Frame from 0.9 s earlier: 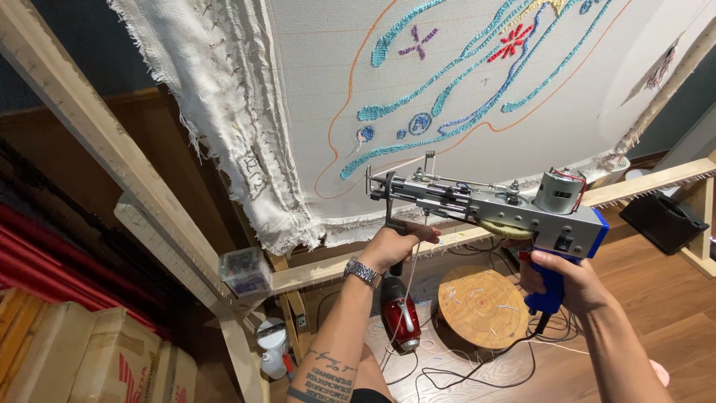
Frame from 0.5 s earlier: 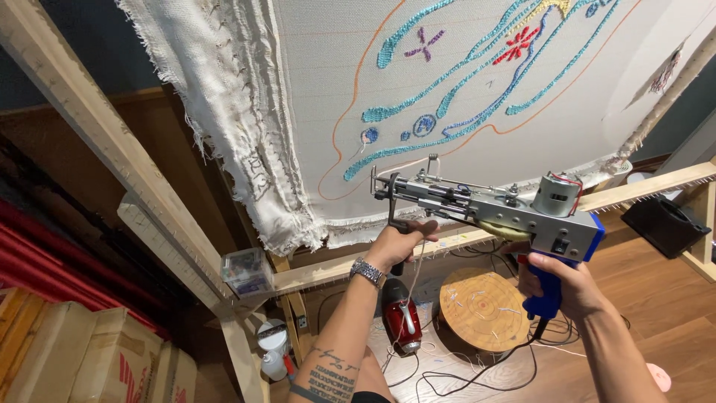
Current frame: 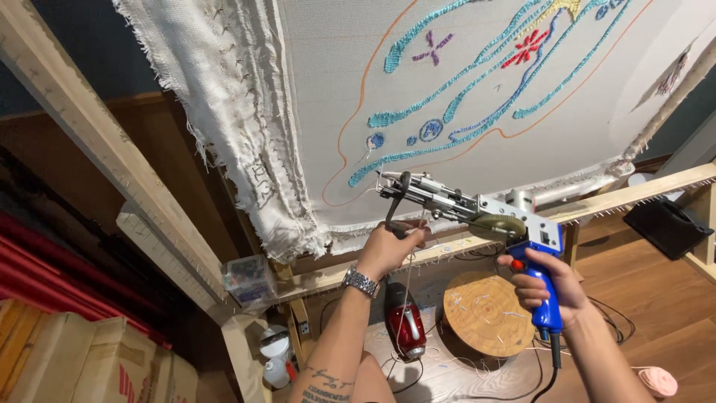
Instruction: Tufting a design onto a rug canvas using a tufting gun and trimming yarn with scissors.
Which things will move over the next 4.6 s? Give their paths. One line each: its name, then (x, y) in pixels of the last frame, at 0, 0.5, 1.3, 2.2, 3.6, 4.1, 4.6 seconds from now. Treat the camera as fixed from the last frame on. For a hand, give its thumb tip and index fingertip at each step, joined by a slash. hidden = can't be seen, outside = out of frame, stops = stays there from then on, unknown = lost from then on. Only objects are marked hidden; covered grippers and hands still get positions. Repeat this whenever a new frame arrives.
blue and silver tufting gun: (492, 213) (485, 212) (499, 216) (516, 216) (474, 212) (459, 200) (449, 190)
left hand: (425, 231)/(414, 250) (418, 225)/(415, 245) (427, 232)/(424, 249) (446, 235)/(448, 235) (409, 210)/(400, 214) (397, 197)/(392, 205) (389, 189)/(385, 197)
right hand: (528, 252)/(503, 260) (520, 252)/(498, 258) (533, 259)/(502, 260) (545, 268)/(528, 266) (475, 259)/(485, 288) (458, 242)/(462, 262) (448, 231)/(450, 247)

